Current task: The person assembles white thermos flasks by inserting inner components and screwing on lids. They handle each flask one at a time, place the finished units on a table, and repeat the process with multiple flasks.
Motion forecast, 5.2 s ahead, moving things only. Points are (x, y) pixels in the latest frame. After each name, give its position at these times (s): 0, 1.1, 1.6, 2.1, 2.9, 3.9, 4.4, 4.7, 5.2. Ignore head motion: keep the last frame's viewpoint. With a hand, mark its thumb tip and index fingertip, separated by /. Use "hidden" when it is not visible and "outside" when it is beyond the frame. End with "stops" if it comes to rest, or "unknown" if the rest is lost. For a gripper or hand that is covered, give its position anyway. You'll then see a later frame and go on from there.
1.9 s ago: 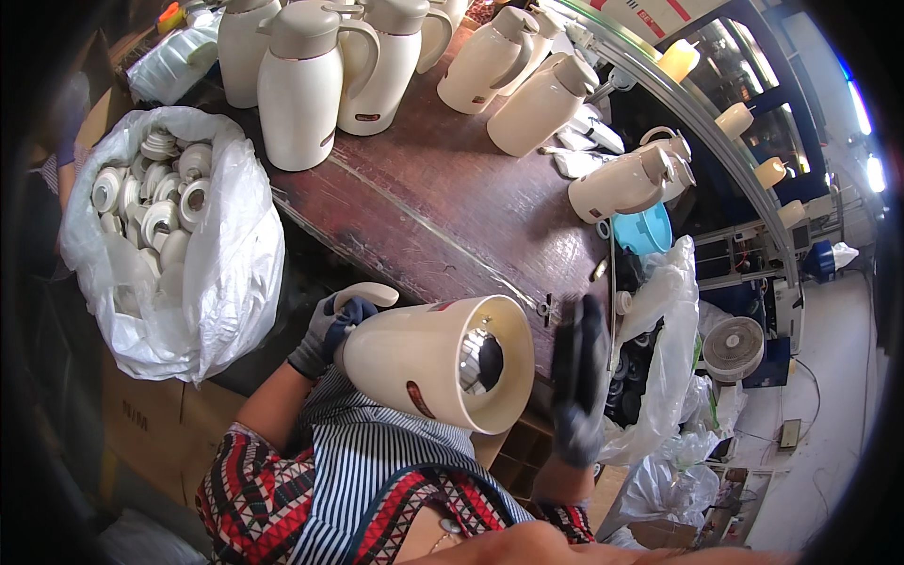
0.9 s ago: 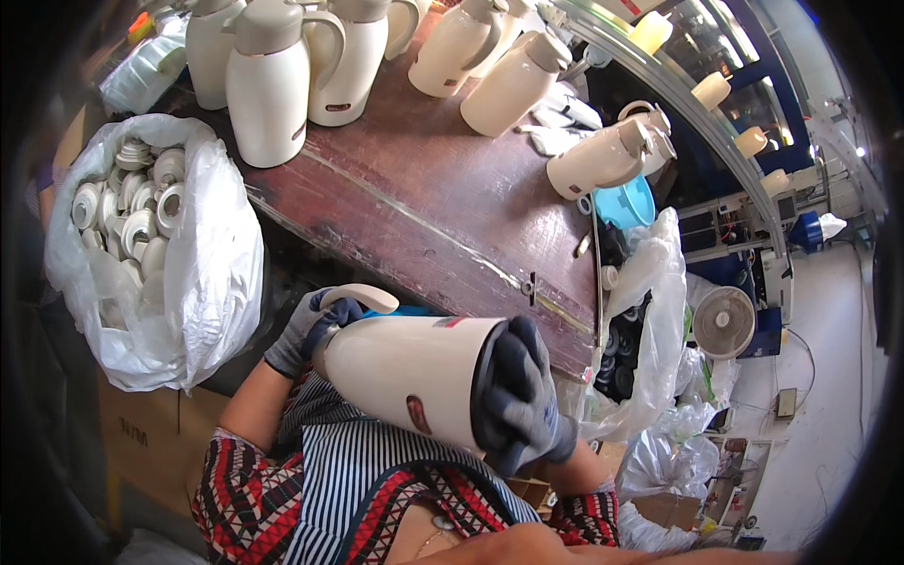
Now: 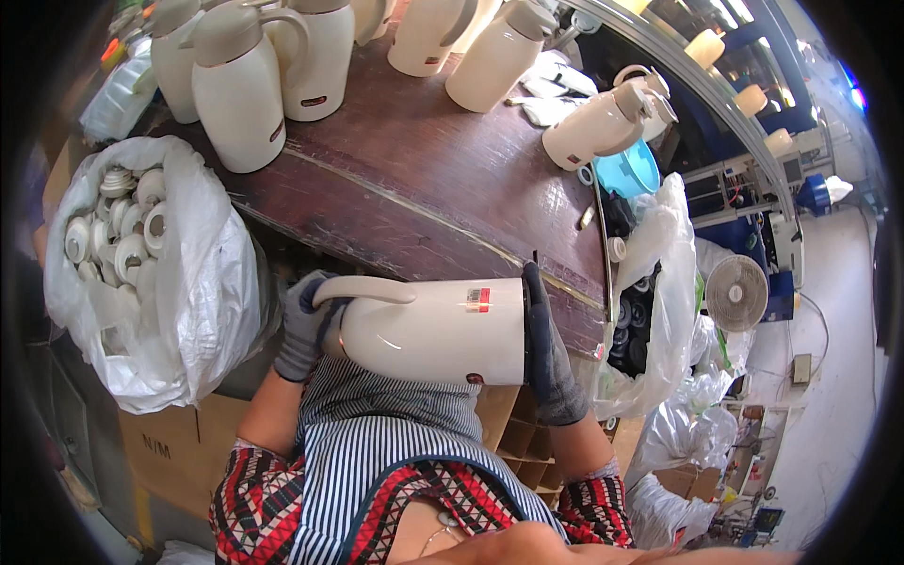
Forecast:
white thermos flask: (431, 332) (439, 332) (457, 360) (452, 360) (442, 374) (435, 370) (422, 378) (440, 390) (456, 392)
black round flask base: (528, 332) (525, 346) (547, 379) (530, 378) (499, 337) (489, 359) (483, 362) (510, 385) (526, 393)
small metal key tool: (534, 257) (534, 257) (534, 257) (534, 257) (534, 257) (520, 273) (530, 279) (533, 385) (539, 388)
left hand: (342, 294)/(344, 287) (365, 331)/(350, 325) (361, 310)/(348, 303) (374, 312)/(370, 305) (479, 323)/(502, 291) (465, 302)/(477, 317) (442, 318)/(459, 317) (464, 349)/(481, 331) (436, 376)/(427, 348)
right hand: (532, 315)/(522, 267) (561, 326)/(512, 299) (542, 374)/(541, 315) (533, 363)/(538, 316) (508, 412)/(488, 371) (519, 278)/(531, 264) (521, 291)/(526, 275) (543, 404)/(535, 382) (541, 398)/(541, 386)

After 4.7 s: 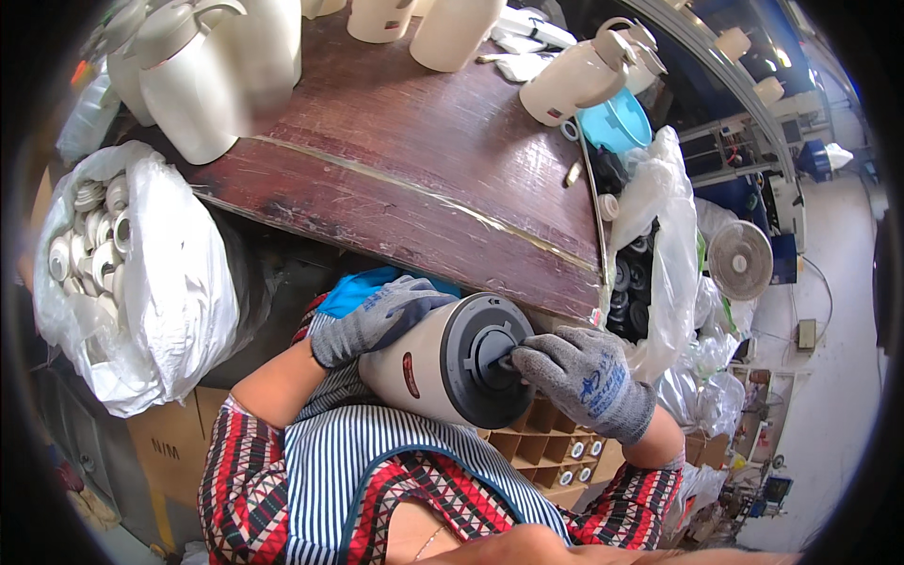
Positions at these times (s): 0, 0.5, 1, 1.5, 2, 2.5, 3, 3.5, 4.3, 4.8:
white thermos flask: (417, 367) (435, 369) (449, 347) (340, 121) (286, 60) (301, 69) stops
black round flask base: (489, 360) (509, 368) (536, 339) hidden hidden hidden hidden hidden hidden hidden
small metal key tool: (508, 362) (520, 359) hidden hidden hidden (552, 211) stops
white thermos flask: (455, 31) (455, 31) (455, 31) (455, 31) (455, 31) (440, 23) (444, 132) (451, 328) stops
black round flask base: hidden hidden hidden hidden hidden hidden hidden (605, 276) (562, 256) (556, 274)
beige thermos lid: outside outside outside outside outside (436, 39) (367, 157) (317, 285) stops
left hand: (437, 321)/(457, 301) (411, 353)/(401, 323) (369, 349)/(365, 321) (365, 71)/(370, 64) (305, 50)/(334, 5) outside unknown
right hand: (525, 382)/(514, 357) (525, 374)/(524, 360) (539, 338)/(534, 327) (508, 231)/(503, 232) (528, 215)/(533, 199) (519, 284)/(537, 255) (590, 406)/(601, 409) (591, 277)/(613, 268) (607, 275)/(628, 252) (576, 290)/(573, 257)

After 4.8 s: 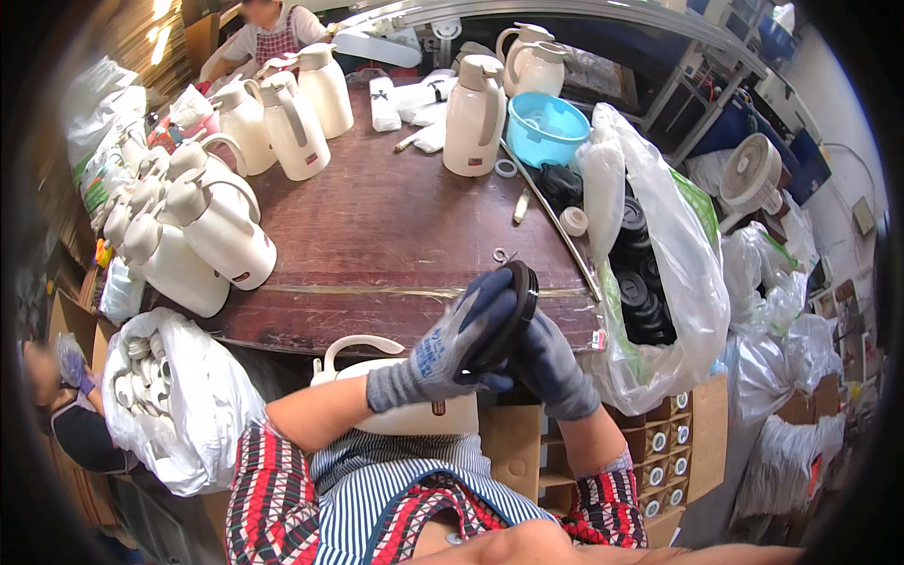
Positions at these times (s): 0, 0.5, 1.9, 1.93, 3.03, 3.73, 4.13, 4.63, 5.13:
white thermos flask: (417, 411) (417, 411) (375, 388) (376, 387) (384, 403) (396, 402) (417, 420) (433, 425) (439, 431)
black round flask base: (508, 318) (483, 319) (560, 313) stops
silver glass flask liner: hidden hidden (649, 441) (651, 442) (528, 359) (513, 383) (504, 408) (495, 417) (484, 429)
beige thermos lid: (311, 390) (311, 390) (311, 390) (311, 390) (311, 390) (314, 414) (322, 424) (339, 424) (342, 422)
left hand: (495, 373)/(510, 289) (466, 316)/(478, 265) (363, 346)/(369, 337) (363, 345)/(369, 334) (506, 424)/(493, 319) (328, 378)/(314, 351) (333, 388)/(333, 363) (355, 387)/(355, 372) (358, 388)/(358, 371)
right hand: (504, 330)/(501, 297) (477, 351)/(502, 290) (640, 443)/(661, 434) (639, 443)/(660, 434) (568, 421)/(557, 376) (550, 396)/(550, 363) (487, 418)/(480, 383) (483, 434)/(485, 398) (482, 452)/(479, 410)

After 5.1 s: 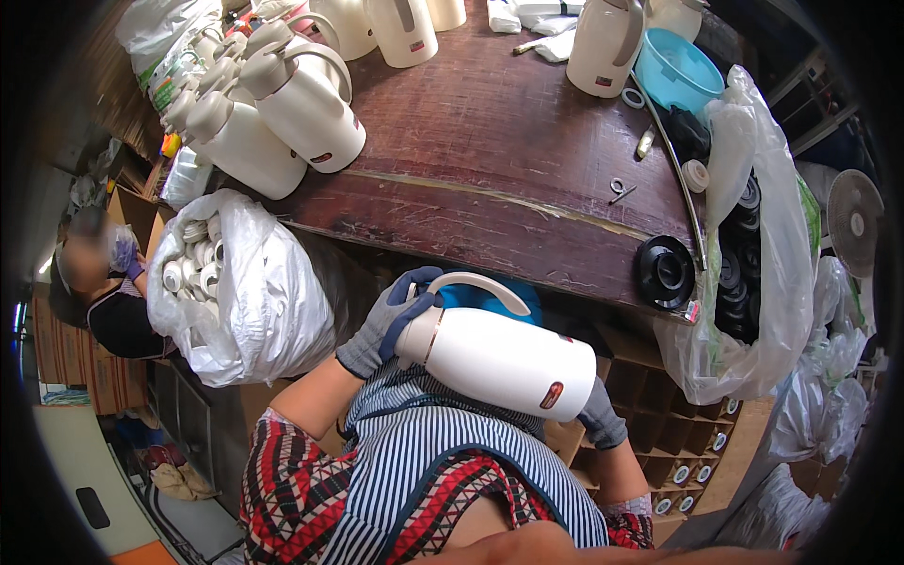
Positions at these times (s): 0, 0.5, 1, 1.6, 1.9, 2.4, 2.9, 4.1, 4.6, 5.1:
white thermos flask: (508, 363) (481, 376) (475, 375) (462, 371) (483, 355) (447, 355) (459, 355) (403, 313) (390, 266) (407, 269)
black round flask base: (664, 273) (664, 273) (664, 273) (661, 286) (648, 261) (596, 239) (596, 239) (477, 324) (570, 271) (601, 281)
silver glass flask liner: (563, 377) (547, 393) (509, 382) (464, 370) (495, 358) (400, 358) (442, 361) hidden hidden hidden
beige thermos lid: (408, 332) (402, 339) hidden hidden hidden hidden hidden (346, 300) (291, 278) (282, 281)
left hand: (434, 296)/(437, 278) (419, 299)/(437, 288) (421, 300)/(448, 298) (403, 289)/(430, 287) (412, 287)/(439, 285) (429, 285)/(455, 286) (413, 285)/(433, 287) (374, 257)/(394, 263) (314, 262)/(315, 251) (304, 267)/(303, 254)
right hand: (545, 396)/(554, 349) (542, 426)/(551, 352) (500, 436)/(543, 349) (636, 313)/(645, 280) (669, 272)/(692, 250) (442, 390)/(395, 340) (471, 403)/(443, 342) (426, 426)/(419, 306) (546, 272)/(547, 209) (571, 273)/(572, 213)

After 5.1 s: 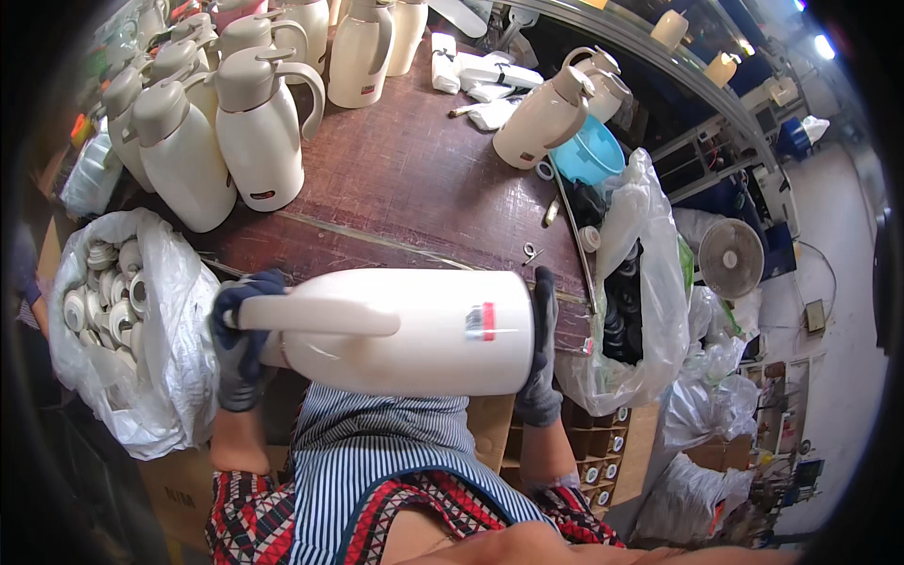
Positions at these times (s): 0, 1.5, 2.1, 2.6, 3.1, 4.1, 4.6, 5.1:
small metal key tool: (531, 253) (531, 253) (531, 253) (531, 253) (531, 253) hidden hidden (496, 399)
white thermos flask: (407, 332) (427, 372) (446, 388) (455, 388) (411, 385) (414, 374) (410, 396) (420, 413)
black round flask base: (535, 332) (508, 370) (538, 386) (547, 389) (458, 351) (454, 352) (467, 364) (486, 403)
beige thermos lid: (266, 343) hidden (347, 377) (356, 379) hidden hidden hidden hidden
left hand: (279, 324)/(273, 309) (346, 391)/(346, 367) (359, 344)/(357, 334) (370, 345)/(373, 332) (419, 332)/(434, 299) (426, 280)/(456, 307) (418, 329)/(432, 336) (439, 368)/(459, 360)
right hand: (533, 330)/(516, 280) (502, 332)/(467, 327) (538, 394)/(536, 342) (565, 360)/(528, 339) (480, 404)/(483, 352) (522, 270)/(522, 250) (508, 348)/(512, 327) (531, 416)/(503, 413)

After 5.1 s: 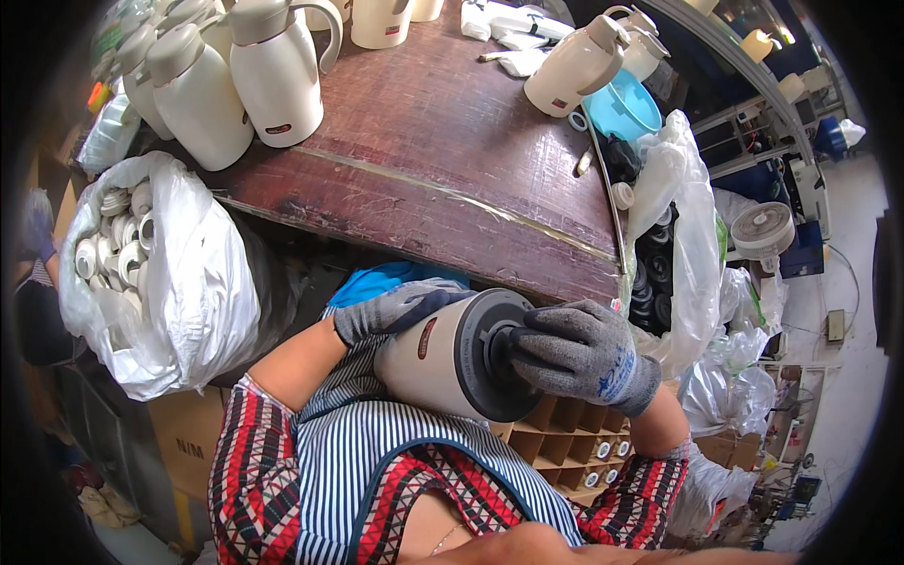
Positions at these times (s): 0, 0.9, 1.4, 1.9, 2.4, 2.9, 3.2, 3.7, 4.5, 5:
small metal key tool: (508, 346) (588, 237) (542, 222) (542, 222) (542, 222) (542, 222) (542, 222) (542, 222) (542, 222) hidden
white thermos flask: (428, 360) (419, 352) (448, 350) (451, 315) (389, 165) (377, 165) (369, 162) (386, 154) (393, 154) (381, 170)
black round flask base: (500, 355) (496, 344) (526, 334) hidden hidden hidden hidden hidden hidden hidden
beige thermos lid: hidden hidden hidden hidden (400, 83) (412, 112) (407, 106) (426, 118) (473, 58) (386, 93)
left hand: (452, 312)/(475, 305) (432, 309)/(457, 293) (456, 303)/(461, 286) (458, 252)/(487, 232) (448, 185)/(470, 182) (467, 259)/(450, 214) (446, 230)/(416, 172) (368, 215)/(350, 155) (358, 215)/(350, 176) (338, 195)/(333, 175)
right hand: (546, 372)/(515, 363) (570, 260)/(566, 243) (532, 326)/(541, 264) (512, 352)/(504, 318) (499, 198)/(493, 181) (404, 153)/(428, 66) (411, 146)/(424, 62) (403, 56)/(392, 42) (487, 101)/(470, 27) (431, 166)/(401, 108)

